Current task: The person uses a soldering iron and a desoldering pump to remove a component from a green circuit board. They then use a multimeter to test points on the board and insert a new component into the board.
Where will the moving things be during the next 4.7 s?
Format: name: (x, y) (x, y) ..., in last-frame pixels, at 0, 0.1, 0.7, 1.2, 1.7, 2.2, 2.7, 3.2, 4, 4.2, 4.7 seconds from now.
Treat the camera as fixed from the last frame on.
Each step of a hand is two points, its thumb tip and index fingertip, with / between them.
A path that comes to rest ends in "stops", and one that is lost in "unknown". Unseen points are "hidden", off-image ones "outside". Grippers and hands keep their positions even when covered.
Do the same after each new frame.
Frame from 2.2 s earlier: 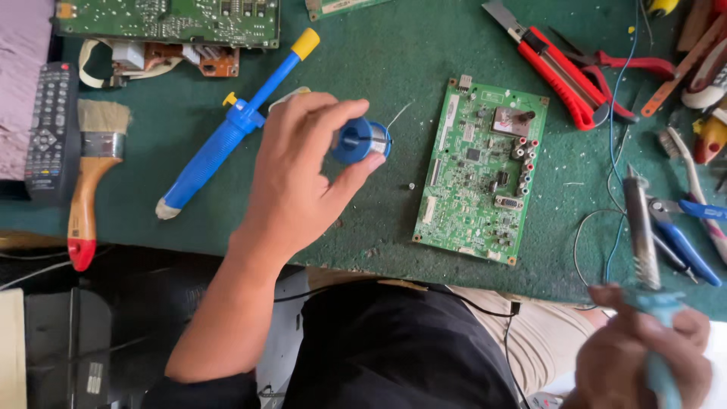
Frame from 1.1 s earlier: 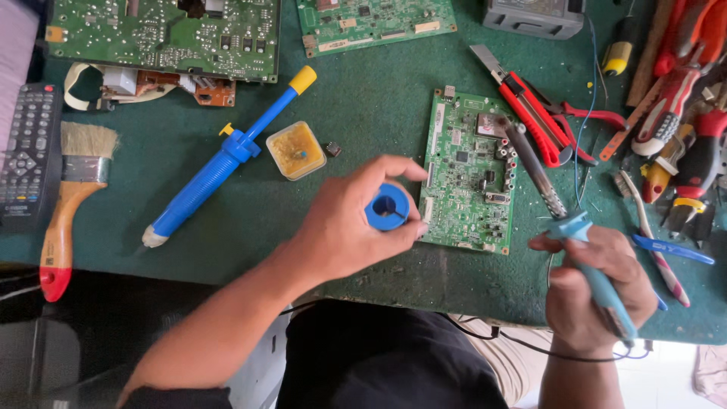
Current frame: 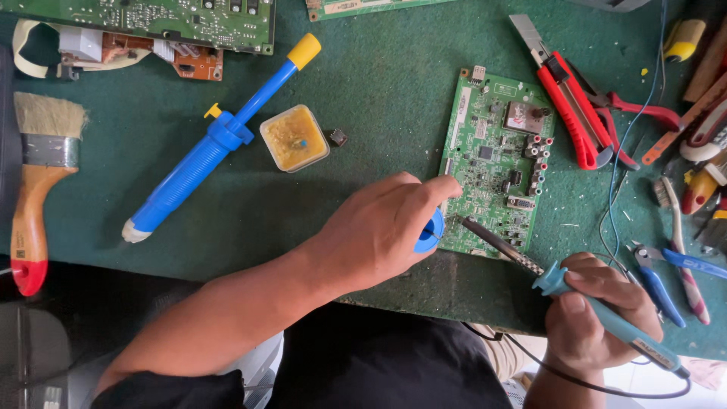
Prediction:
blue spool of solder wire: (429, 231) (430, 232) (433, 235) (434, 239) (432, 233) (403, 177) (388, 138) stops
light blue soldering iron: (559, 283) (558, 282) (557, 284) (556, 286) (555, 283) (594, 294) outside (677, 289) (676, 298) outside outside
blue and yellow desoldering pump: (223, 137) (223, 137) (223, 137) (223, 137) (223, 137) (223, 137) (223, 137) (191, 141) (329, 341) (409, 342) (511, 397)
left hand: (426, 247)/(453, 192) (426, 247)/(454, 192) (427, 245)/(455, 195) (428, 246)/(456, 201) (428, 241)/(454, 196) (432, 185)/(416, 135) (296, 123)/(288, 71) (205, 178)/(133, 116) outside/(360, 284) outside/(428, 315) outside/(502, 367)
right hand: (575, 295)/(580, 282) (572, 297)/(580, 283) (573, 297)/(579, 286) (571, 298)/(578, 287) (572, 297)/(579, 284) (619, 315)/(623, 302) outside (710, 319)/(704, 300) (703, 329)/(699, 308) outside outside

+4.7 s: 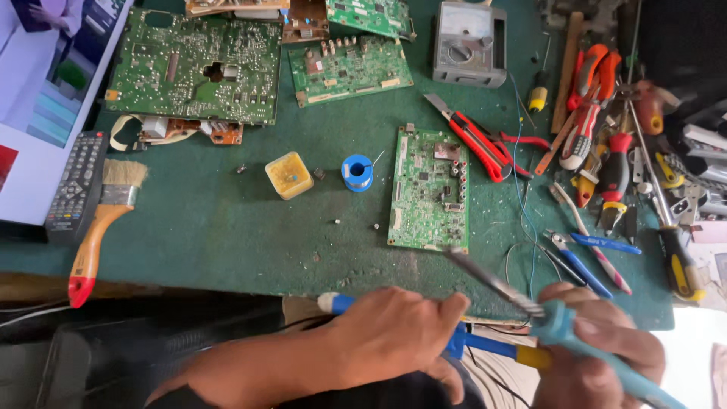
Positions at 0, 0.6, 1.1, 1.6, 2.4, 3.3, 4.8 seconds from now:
light blue soldering iron: (557, 324) (517, 258) (486, 264) (481, 263) (478, 261) (613, 267) (486, 261)
blue and yellow desoldering pump: (452, 339) (356, 183) (363, 160) (374, 165) (384, 167) (412, 261) (370, 149)
left hand: (464, 403)/(441, 314) (352, 201)/(375, 157) (361, 176)/(377, 134) (375, 180)/(388, 138) (386, 182)/(397, 141) (430, 298)/(412, 250) (360, 160)/(389, 124)
right hand: (592, 366)/(584, 336) (534, 261)/(541, 256) (498, 266)/(501, 263) (493, 266)/(496, 262) (491, 263)/(493, 260) (654, 296)/(633, 276) (500, 263)/(503, 256)

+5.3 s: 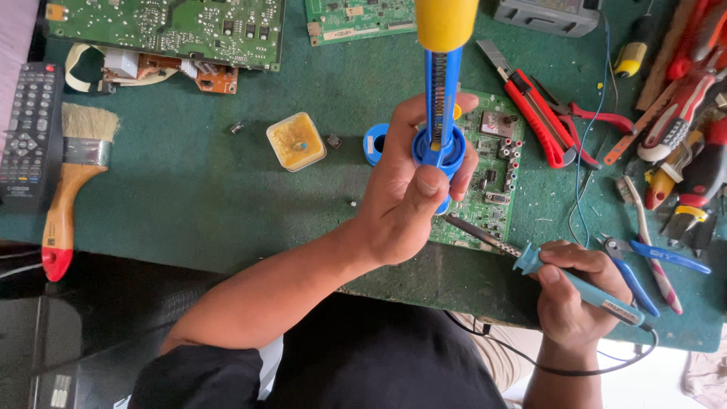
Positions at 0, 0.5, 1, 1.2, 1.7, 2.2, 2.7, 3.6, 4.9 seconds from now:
light blue soldering iron: (532, 261) (535, 262) (539, 262) (592, 273) (677, 336) (672, 272) (535, 261) (530, 255) (617, 391)
blue and yellow desoldering pump: (438, 148) (440, 150) (450, 167) (405, 163) (482, 318) (460, 251) (433, 133) (451, 154) (504, 353)
left hand: (437, 179)/(467, 106) (443, 182)/(472, 113) (457, 204)/(480, 137) (416, 219)/(431, 125) (475, 389)/(468, 296) (462, 345)/(434, 242) (421, 165)/(456, 83) (448, 188)/(467, 103) outside/(489, 318)
right hand: (549, 267)/(551, 260) (547, 265)/(551, 261) (549, 265)/(550, 260) (605, 284)/(608, 277) (719, 361)/(698, 348) (700, 295)/(699, 282) (560, 267)/(559, 258) (551, 265)/(553, 258) outside/(640, 383)

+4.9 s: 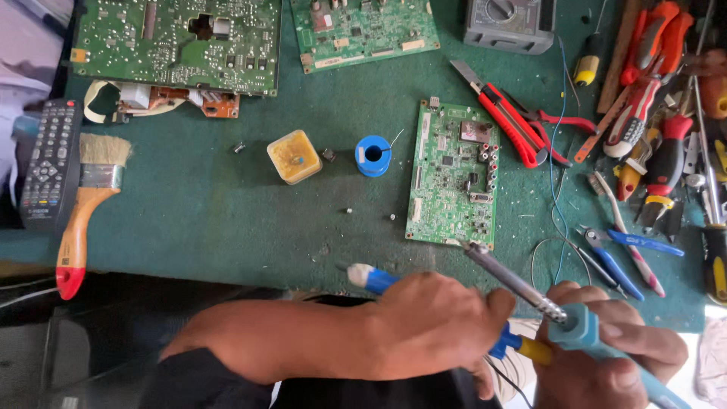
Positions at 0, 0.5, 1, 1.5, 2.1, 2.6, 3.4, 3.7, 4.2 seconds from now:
light blue soldering iron: (577, 329) outside outside outside (702, 18) (702, 18) hidden hidden hidden
blue and yellow desoldering pump: (498, 339) (363, 158) (217, 146) (225, 161) (237, 171) (243, 171) stops
left hand: (486, 391)/(480, 304) (371, 226)/(339, 156) (219, 178)/(191, 131) (237, 185)/(216, 152) (250, 185)/(241, 174) (435, 224)/(446, 193) (430, 192)/(434, 189) (425, 192)/(434, 191) (432, 201)/(450, 195)
right hand: (621, 371)/(614, 343) outside (708, 39)/outside (639, 17)/outside (665, 190)/(669, 181) (623, 312)/(622, 308) (506, 327)/(494, 342) (508, 321)/(524, 324) (564, 395)/(542, 372)

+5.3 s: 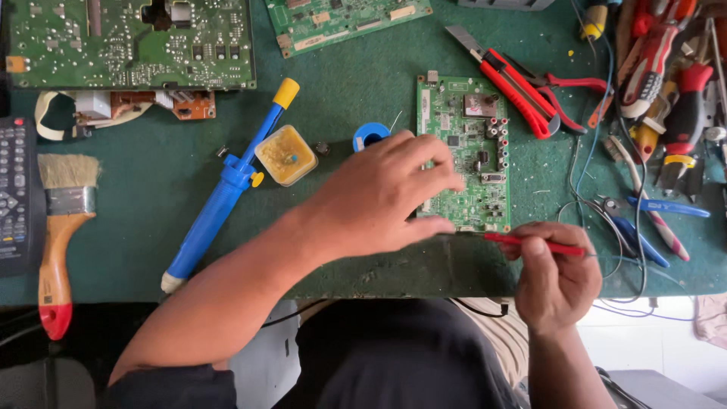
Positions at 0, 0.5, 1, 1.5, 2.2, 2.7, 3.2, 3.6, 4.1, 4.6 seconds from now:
red multimeter probe: (534, 244) (497, 214) (484, 211) stops
left hand: (453, 234)/(449, 191) (411, 194)/(409, 203) stops
right hand: (531, 240)/(522, 232) (471, 204)/(474, 200) (460, 199)/(464, 201) (460, 199)/(462, 201) (459, 198)/(461, 200) (460, 197)/(462, 199) (460, 197)/(461, 199) (461, 198)/(463, 201) stops

